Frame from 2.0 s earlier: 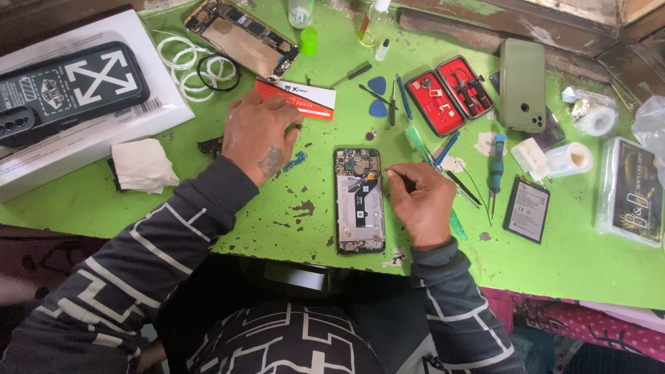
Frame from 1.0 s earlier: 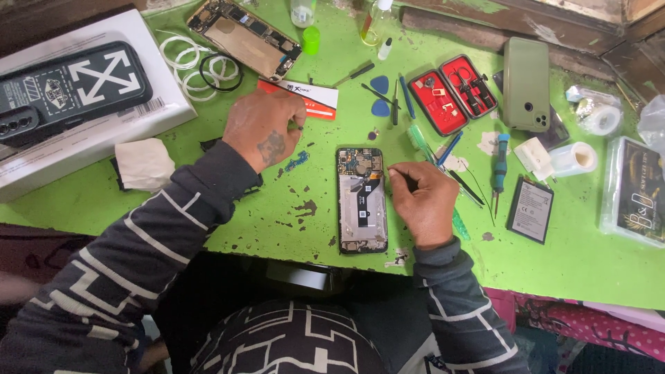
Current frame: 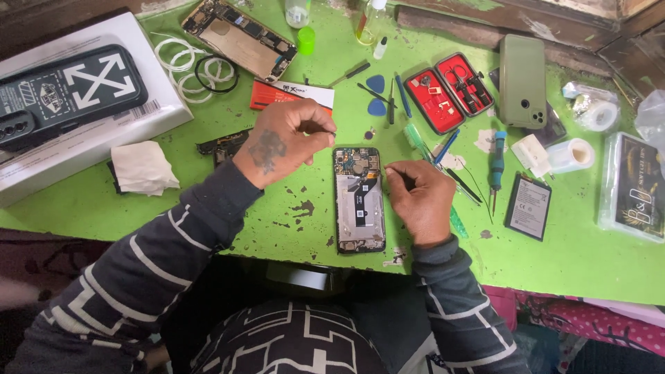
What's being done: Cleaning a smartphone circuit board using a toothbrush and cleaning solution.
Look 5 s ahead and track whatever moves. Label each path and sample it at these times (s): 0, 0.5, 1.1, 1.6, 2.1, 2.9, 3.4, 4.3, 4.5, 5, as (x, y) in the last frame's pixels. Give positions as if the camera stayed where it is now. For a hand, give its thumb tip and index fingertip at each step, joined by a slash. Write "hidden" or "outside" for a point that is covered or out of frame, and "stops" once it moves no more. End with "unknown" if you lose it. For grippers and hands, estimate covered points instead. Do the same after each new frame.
green toothbrush: (430, 167) (430, 167) (430, 167) (430, 167) (430, 167) (430, 167) (426, 175) (446, 164) (455, 165) (423, 186)
clear plastic bottle: (297, 10) (297, 10) (297, 10) (297, 10) (297, 10) (297, 10) (297, 10) outside outside (347, 144)
tiny phone component: (334, 135) (342, 144) (339, 139) (363, 153) (344, 132) hidden hidden (323, 133) (323, 133) hidden
left hand: (329, 137)/(331, 134) (335, 139)/(341, 138) (333, 136)/(351, 133) (357, 155)/(363, 148) (343, 136)/(338, 133) (337, 150)/(338, 152) (329, 145)/(331, 136) outside outside (354, 155)/(371, 117)
right hand: (392, 169)/(387, 168) (393, 169)/(386, 167) (392, 170)/(386, 167) (391, 172)/(386, 168) (481, 193)/(481, 184) (439, 201)/(442, 189) (437, 203)/(442, 191) (442, 194)/(450, 184) (449, 195)/(454, 186) (420, 218)/(424, 194)

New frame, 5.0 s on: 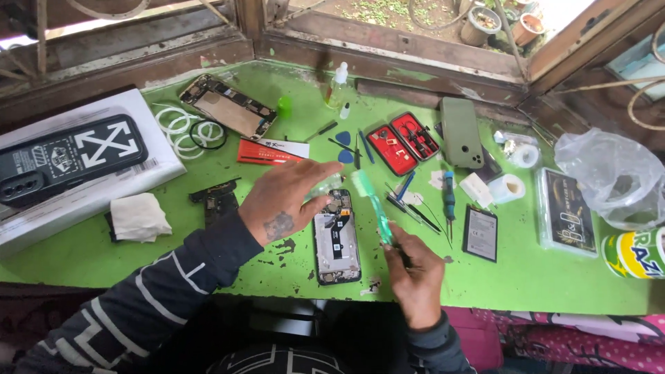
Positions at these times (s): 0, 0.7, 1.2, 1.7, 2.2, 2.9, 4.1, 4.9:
green toothbrush: (379, 215) (347, 205) (344, 208) (345, 208) (347, 205) (342, 208) (346, 205) (351, 205)
clear plastic bottle: (320, 187) (308, 178) (309, 178) (312, 174) (311, 176) (310, 180) (312, 176) (314, 174)
left hand: (328, 197)/(339, 166) (319, 183)/(315, 160) (319, 182)/(315, 162) (322, 180)/(311, 165) (321, 178)/(314, 162) (319, 185)/(312, 174) (319, 182)/(313, 170) (321, 177)/(316, 169)
right hand: (389, 248)/(390, 227) (360, 236)/(359, 211) (355, 239)/(355, 215) (353, 240)/(356, 215) (354, 237)/(359, 214) (355, 240)/(354, 218) (357, 241)/(360, 217) (353, 237)/(361, 208)

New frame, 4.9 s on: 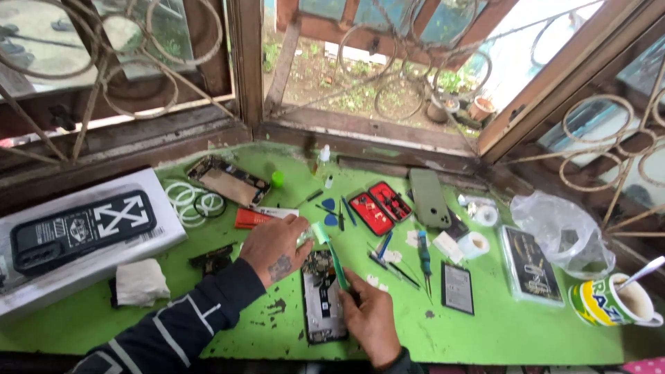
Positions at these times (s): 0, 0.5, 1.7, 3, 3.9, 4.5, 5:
green toothbrush: (336, 262) (328, 273) (345, 262) (373, 268) (377, 268) (375, 267) (360, 281)
clear plastic bottle: (303, 237) (307, 242) (303, 221) (275, 148) (271, 183) stops
tiny phone component: hidden hidden hidden (291, 243) (293, 240) (294, 238) (337, 253)
left hand: (310, 240)/(305, 232) (309, 246)/(308, 230) (316, 218)/(311, 216) (283, 144)/(278, 126) (295, 253)/(293, 235) (291, 240)/(294, 237) (340, 258)/(338, 252)
right hand: (339, 294)/(346, 267) (329, 301)/(337, 276) (354, 291)/(351, 268) (374, 307)/(384, 281) (376, 305)/(383, 280) (377, 308)/(385, 285) (364, 317)/(366, 291)

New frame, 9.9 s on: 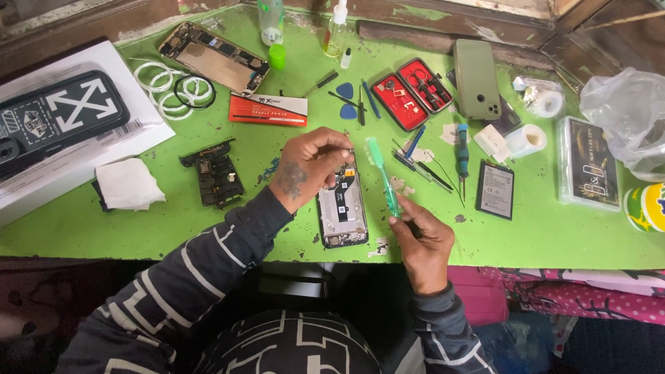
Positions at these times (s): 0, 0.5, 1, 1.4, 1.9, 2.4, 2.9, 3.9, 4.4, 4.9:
green toothbrush: (386, 183) (384, 183) (379, 183) (376, 184) (379, 180) (371, 188) (370, 187) (390, 180) (392, 187) (392, 191)
tiny phone component: (350, 153) (350, 153) (346, 152) (348, 151) (348, 151) (344, 156) (344, 155) (369, 117) (403, 84) (411, 87)
left hand: (345, 153)/(351, 145) (343, 154)/(350, 143) (342, 154)/(345, 120) (343, 154)/(346, 119) (343, 153)/(348, 118) (342, 155)/(349, 120) (340, 156)/(342, 111) (360, 126)/(367, 119) (397, 103)/(388, 89) (405, 107)/(394, 95)
right hand: (389, 219)/(399, 196) (387, 219)/(394, 196) (384, 215)/(387, 193) (385, 216)/(385, 196) (387, 216)/(387, 196) (381, 219)/(381, 201) (384, 218)/(382, 201) (395, 217)/(404, 194) stops

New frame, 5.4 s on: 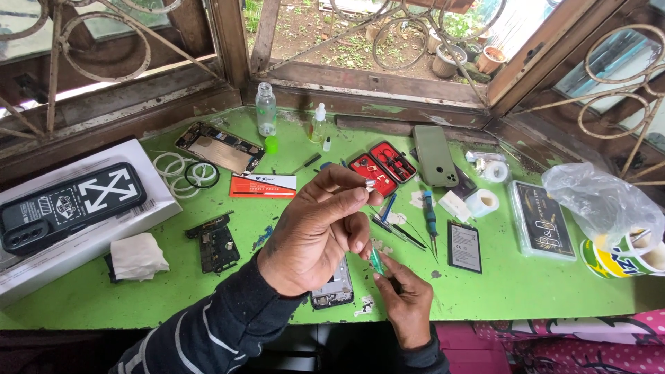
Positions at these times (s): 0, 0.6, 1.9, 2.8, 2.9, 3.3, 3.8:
green toothbrush: (373, 256) (369, 244) (369, 244) (369, 242) (369, 242) (369, 243) (388, 256)
tiny phone component: (370, 185) (360, 195) (372, 207) (370, 199) (368, 196) (367, 198) (355, 195)
left hand: (363, 196)/(360, 190) (357, 206)/(354, 195) (366, 201)/(378, 199) (361, 198)/(367, 197) (362, 199)/(360, 199) (364, 204)/(354, 201) (353, 201)/(343, 199)
right hand: (375, 277)/(382, 255) (375, 277)/(382, 254) (375, 276)/(381, 254) (375, 276)/(382, 254) (375, 276)/(382, 254) (375, 276)/(382, 254) (385, 292)/(402, 270)

